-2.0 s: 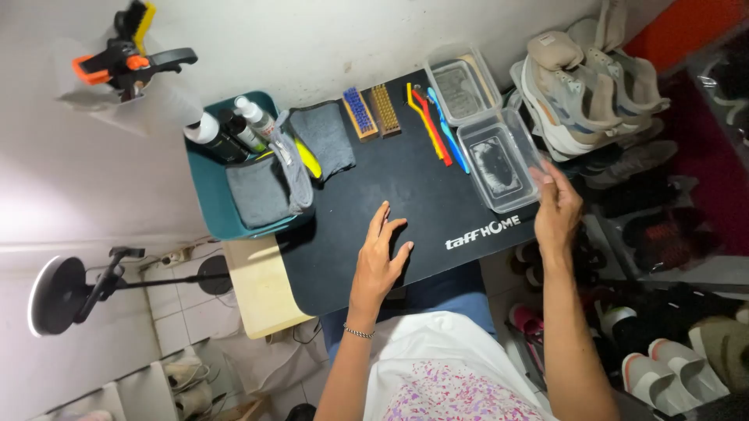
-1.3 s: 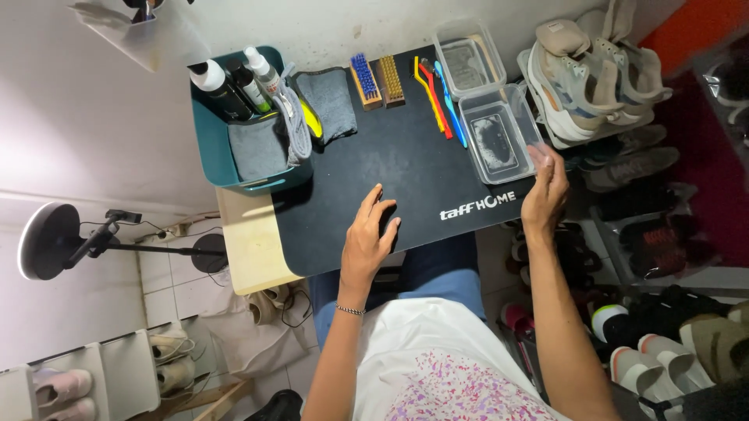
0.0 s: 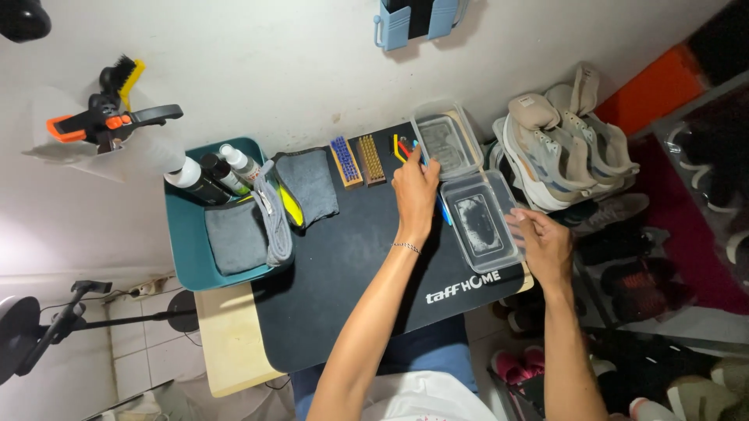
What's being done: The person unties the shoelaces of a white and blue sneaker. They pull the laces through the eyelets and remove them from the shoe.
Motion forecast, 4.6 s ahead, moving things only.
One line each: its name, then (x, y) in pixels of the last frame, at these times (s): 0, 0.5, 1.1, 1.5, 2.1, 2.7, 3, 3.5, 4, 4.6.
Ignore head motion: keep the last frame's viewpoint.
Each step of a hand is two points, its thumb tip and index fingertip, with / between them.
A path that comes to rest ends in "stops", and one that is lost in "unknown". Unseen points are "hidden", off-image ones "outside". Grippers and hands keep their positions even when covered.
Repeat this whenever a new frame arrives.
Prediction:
large clear plastic container with foam: (483, 220) (522, 239) (525, 167) (488, 138) (465, 149) stops
small clear plastic container of water: (446, 141) (459, 166) (492, 227) (502, 246) (502, 236) (497, 223) stops
left hand: (433, 163)/(423, 151) (443, 192)/(434, 173) (478, 254)/(468, 227) (494, 275)/(474, 251) (488, 256)/(480, 250) (479, 247)/(465, 244) (431, 278)/(428, 275) (395, 296)/(393, 290) (393, 299)/(393, 293) (390, 301)/(391, 295)
right hand: (516, 216)/(509, 210) (563, 231)/(552, 227) (564, 164)/(558, 157) (523, 134)/(514, 129) (496, 140)/(488, 136) (532, 150)/(522, 147) (628, 240)/(624, 231) (571, 218)/(580, 214) (536, 218)/(552, 216) (552, 231)/(565, 229)

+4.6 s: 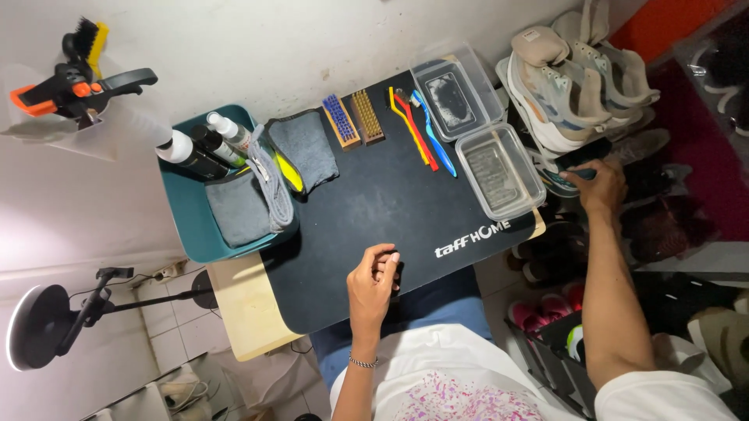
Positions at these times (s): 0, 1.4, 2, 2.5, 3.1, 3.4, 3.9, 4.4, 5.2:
white and blue sneaker: (568, 170) (534, 268) (361, 264) (368, 251) (390, 241) (395, 244) stops
left hand: (394, 257)/(395, 251) (364, 268)/(376, 250) (300, 316)/(281, 304) (309, 313)/(297, 295) (362, 311)/(340, 303) (384, 313)/(351, 312) (311, 272)/(333, 293) (322, 271)/(303, 306) (436, 271)/(429, 268)
right hand: (562, 175)/(576, 171) (662, 346)/(655, 302) (411, 251)/(410, 243) (501, 200)/(516, 167) (539, 201)/(536, 178) (551, 180)/(548, 164) (546, 181)/(540, 167) (512, 175)/(513, 163) (329, 172)/(304, 164)

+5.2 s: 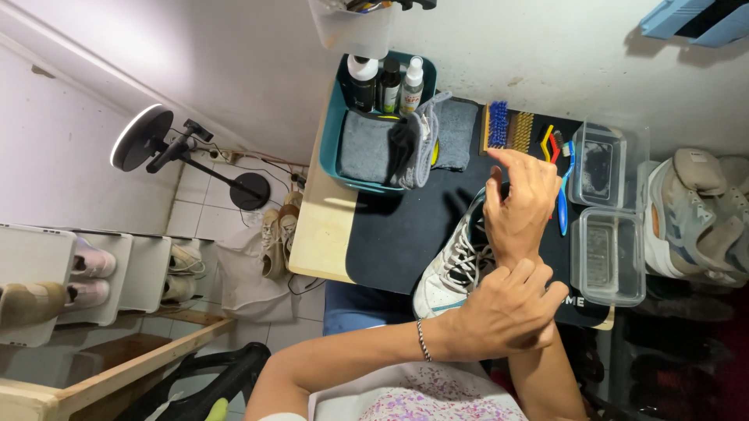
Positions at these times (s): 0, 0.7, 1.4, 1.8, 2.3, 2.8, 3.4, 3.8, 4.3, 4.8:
white and blue sneaker: (456, 263) (475, 254) (470, 264) (469, 268) (470, 261) (474, 249) (475, 247) (480, 247) stops
white shoelace: (460, 263) (460, 263) (460, 263) (460, 263) (460, 263) (472, 257) (467, 257) (472, 259) (495, 255) (476, 250)
left hand: (539, 309)/(539, 303) (470, 235)/(469, 215) (434, 226)/(445, 219) (446, 239)/(448, 236) (463, 271)/(439, 263) (468, 261)/(460, 271) (447, 276)/(434, 293) (429, 270)/(441, 271) (472, 251)/(456, 252) (420, 254)/(404, 236)
right hand: (499, 173)/(489, 154) (534, 229)/(540, 216) (529, 231)/(523, 219) (518, 235)/(521, 219) (517, 235)/(517, 216) (471, 267)/(483, 236) (479, 247)/(481, 244) (490, 257)/(489, 246) (574, 270)/(546, 275) (513, 247)/(525, 245)

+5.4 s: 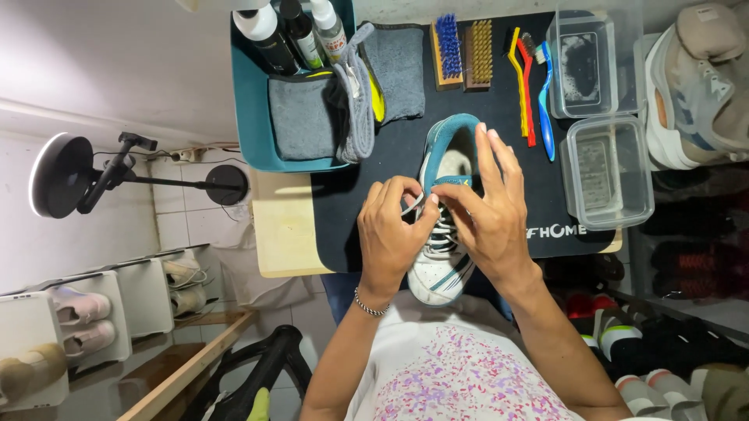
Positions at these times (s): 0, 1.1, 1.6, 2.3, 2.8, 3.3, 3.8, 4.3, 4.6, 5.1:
white shoelace: (435, 228) (436, 227) (468, 225) (452, 228) (451, 224) (429, 208) (448, 223) (447, 226) (451, 228) (456, 234)
left hand: (437, 196)/(418, 201) (421, 192)/(409, 196) (413, 196)/(415, 194) (432, 201)/(431, 206) (422, 200)/(437, 185) (347, 186)/(348, 192) (425, 199)/(426, 170) (423, 205)/(411, 187) (424, 199)/(410, 197) (414, 212)/(429, 211)
right hand: (440, 191)/(435, 189) (430, 204)/(430, 201) (552, 195)/(527, 229) (472, 199)/(478, 183) (471, 196)/(480, 183) (479, 195)/(484, 183) (474, 195)/(478, 183) (476, 195)/(480, 182) (488, 193)/(484, 182) (494, 196)/(483, 192)

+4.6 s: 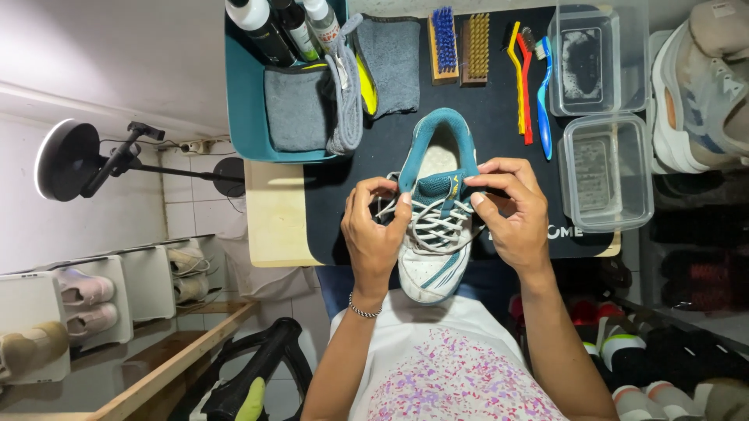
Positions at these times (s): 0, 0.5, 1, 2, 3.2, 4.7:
left hand: (408, 194)/(394, 191) (398, 206)/(413, 205) (433, 213)/(433, 211) (398, 197)/(410, 191) (396, 195)/(410, 191) (404, 200)/(402, 195)
right hand: (474, 190)/(471, 178) (482, 193)/(471, 189) (464, 203)/(460, 195) (443, 218)/(457, 227) (459, 221)/(474, 229) (491, 188)/(496, 192)

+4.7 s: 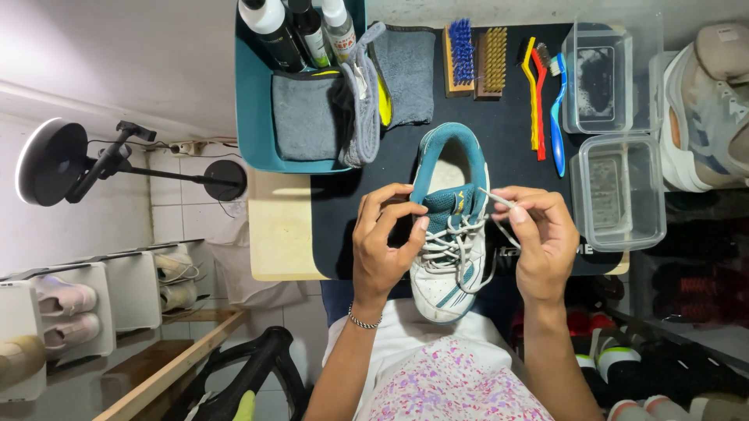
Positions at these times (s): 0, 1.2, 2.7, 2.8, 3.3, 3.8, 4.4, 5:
white shoelace: (466, 243) (429, 246) (476, 240) (479, 242) stops
left hand: (424, 218)/(422, 213) (366, 258)/(373, 245) (440, 232)/(453, 223) (438, 234)/(451, 225) (450, 234)/(448, 230) (467, 232)/(468, 225) (476, 221)/(470, 224) (463, 226)/(479, 219)
right hand: (513, 208)/(517, 211) (469, 225)/(473, 220) (568, 270)/(544, 274) (611, 277)/(568, 289) (532, 241)/(537, 269) (486, 219)/(499, 217) (497, 215)/(512, 198) (483, 227)/(478, 227)

